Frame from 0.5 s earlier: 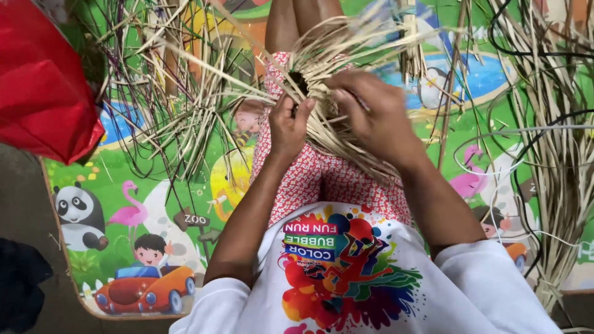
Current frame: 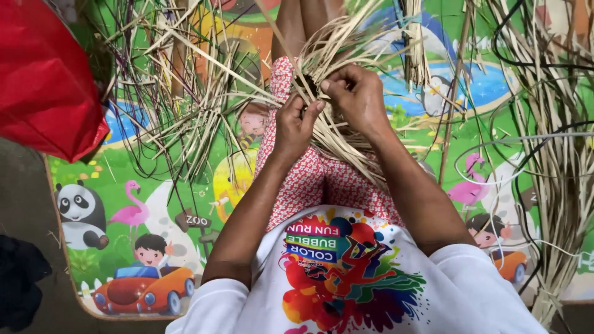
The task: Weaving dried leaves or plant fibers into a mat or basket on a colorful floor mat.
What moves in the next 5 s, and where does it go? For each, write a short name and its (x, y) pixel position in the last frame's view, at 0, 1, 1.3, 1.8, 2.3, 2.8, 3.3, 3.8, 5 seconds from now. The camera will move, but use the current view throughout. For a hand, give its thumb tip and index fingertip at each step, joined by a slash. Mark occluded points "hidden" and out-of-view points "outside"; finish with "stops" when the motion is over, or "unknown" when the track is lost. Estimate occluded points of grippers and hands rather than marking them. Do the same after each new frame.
left hand: (321, 101)/(314, 113) (322, 93)/(318, 104) (314, 110)/(292, 111) (306, 96)/(299, 94) (295, 107)/(294, 107) (295, 109)/(299, 108) (298, 111)/(304, 108) (303, 105)/(307, 105) (304, 101)/(303, 111)
right hand: (319, 88)/(326, 85) (274, 178)/(292, 142) (297, 144)/(330, 75) (296, 140)/(327, 80) (295, 142)/(319, 83) (298, 117)/(298, 97) (312, 121)/(318, 126) (317, 119)/(326, 123) (319, 114)/(327, 119)

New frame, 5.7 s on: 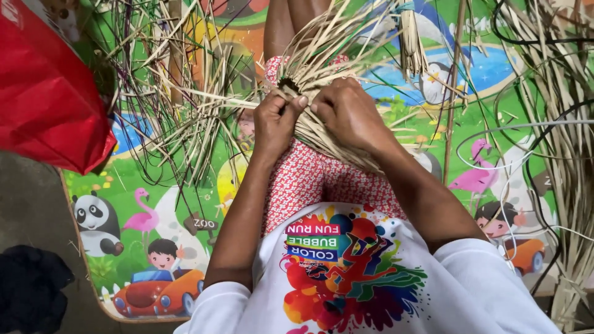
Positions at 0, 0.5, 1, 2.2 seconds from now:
left hand: (303, 101)/(299, 112) (300, 92)/(297, 106) (291, 85)/(285, 87) (296, 106)/(298, 104)
right hand: (315, 110)/(318, 112) (298, 108)/(306, 114) (303, 112)/(307, 117) (307, 108)/(319, 121)

